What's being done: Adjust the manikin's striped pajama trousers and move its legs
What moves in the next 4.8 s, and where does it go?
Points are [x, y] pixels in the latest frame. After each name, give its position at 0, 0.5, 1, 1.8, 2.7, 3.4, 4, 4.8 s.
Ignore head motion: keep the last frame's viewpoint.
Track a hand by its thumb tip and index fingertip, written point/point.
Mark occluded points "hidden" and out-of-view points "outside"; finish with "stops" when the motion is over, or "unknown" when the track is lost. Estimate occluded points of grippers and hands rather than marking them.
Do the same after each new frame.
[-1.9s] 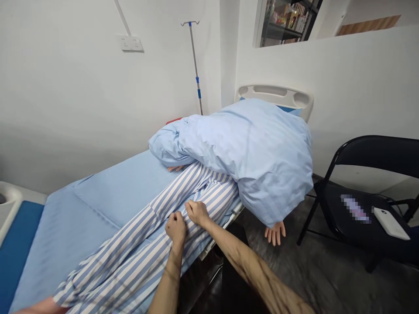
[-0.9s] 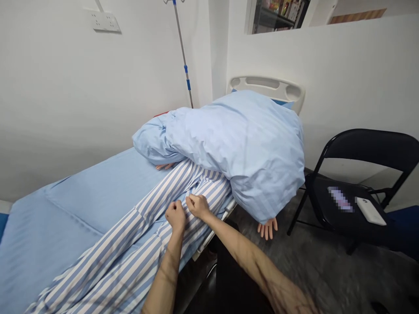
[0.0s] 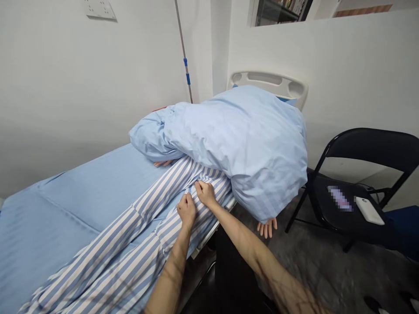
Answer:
left hand: [187, 193]/[189, 203] [194, 185]/[198, 192] [196, 184]/[198, 192] [201, 181]/[205, 187] [41, 313]/outside [48, 310]/outside [62, 297]/[69, 309] [78, 290]/[90, 292]
right hand: [196, 184]/[197, 192] [196, 182]/[198, 190] [201, 177]/[202, 184] [204, 175]/[206, 183] [204, 178]/[207, 183] [52, 311]/outside [58, 300]/[69, 306] [54, 297]/[65, 309]

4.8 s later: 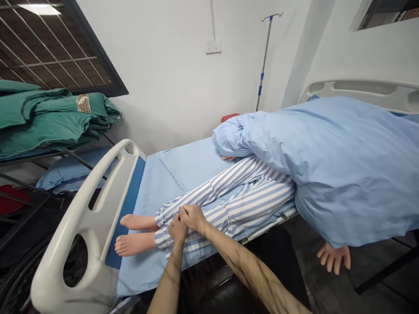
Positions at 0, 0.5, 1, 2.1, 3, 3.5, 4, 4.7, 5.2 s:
left hand: [181, 215]/[185, 220] [181, 209]/[184, 216] [191, 209]/[196, 214] [204, 205]/[208, 210] [212, 202]/[215, 207] unknown
right hand: [181, 209]/[182, 218] [193, 207]/[194, 217] [195, 205]/[196, 214] [210, 201]/[211, 208] [214, 200]/[215, 205] unknown

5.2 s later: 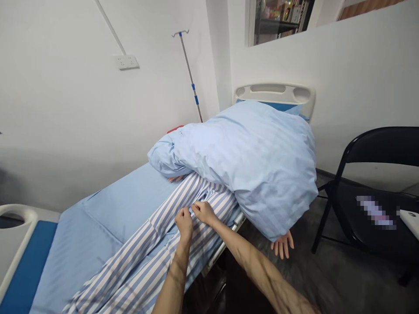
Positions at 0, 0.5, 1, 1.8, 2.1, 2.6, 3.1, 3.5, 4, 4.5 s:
left hand: [186, 205]/[189, 214] [196, 203]/[202, 209] [204, 201]/[204, 208] [207, 195]/[213, 200] [170, 218]/[171, 230] [43, 310]/outside outside [93, 305]/[102, 304] [84, 301]/[95, 307] [103, 299]/[111, 299]
right hand: [191, 205]/[198, 210] [195, 197]/[201, 205] [206, 187]/[211, 194] [210, 185]/[215, 191] [213, 188]/[215, 195] [214, 189]/[216, 195] [216, 189]/[217, 195] [122, 243]/[128, 250] [97, 289]/[103, 302] [91, 296]/[101, 304]

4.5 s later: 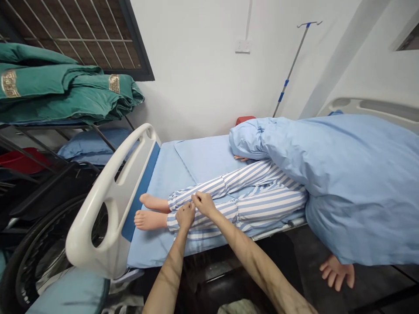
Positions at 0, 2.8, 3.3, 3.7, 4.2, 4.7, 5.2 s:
left hand: [191, 206]/[192, 209] [241, 196]/[242, 201] unknown
right hand: [195, 199]/[199, 206] [254, 181]/[257, 190] [257, 184]/[258, 192] [265, 181]/[269, 189] [273, 179]/[273, 187] [282, 177]/[284, 185] [284, 177]/[286, 185]

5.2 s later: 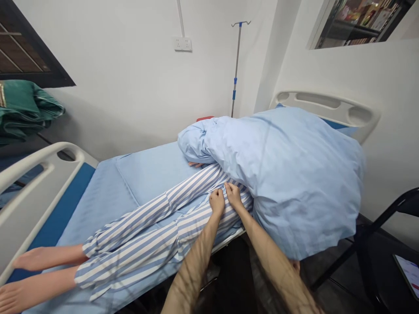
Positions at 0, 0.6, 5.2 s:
right hand: [225, 183]/[229, 192] [234, 184]/[236, 191] [103, 254]/[101, 242]

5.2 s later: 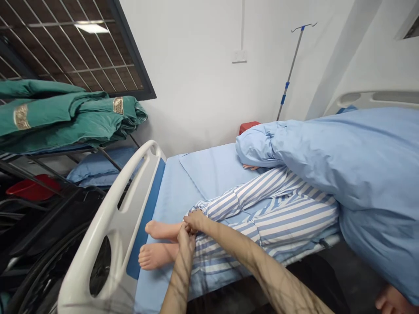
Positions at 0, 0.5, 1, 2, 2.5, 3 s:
manikin's right leg in striped pajama trousers: [224, 206] [228, 186] [307, 120] [231, 212] [270, 140] [245, 160]
right hand: [189, 231]/[186, 221] [181, 201]/[179, 204] [322, 31]/[336, 63] [187, 244]/[185, 230] unknown

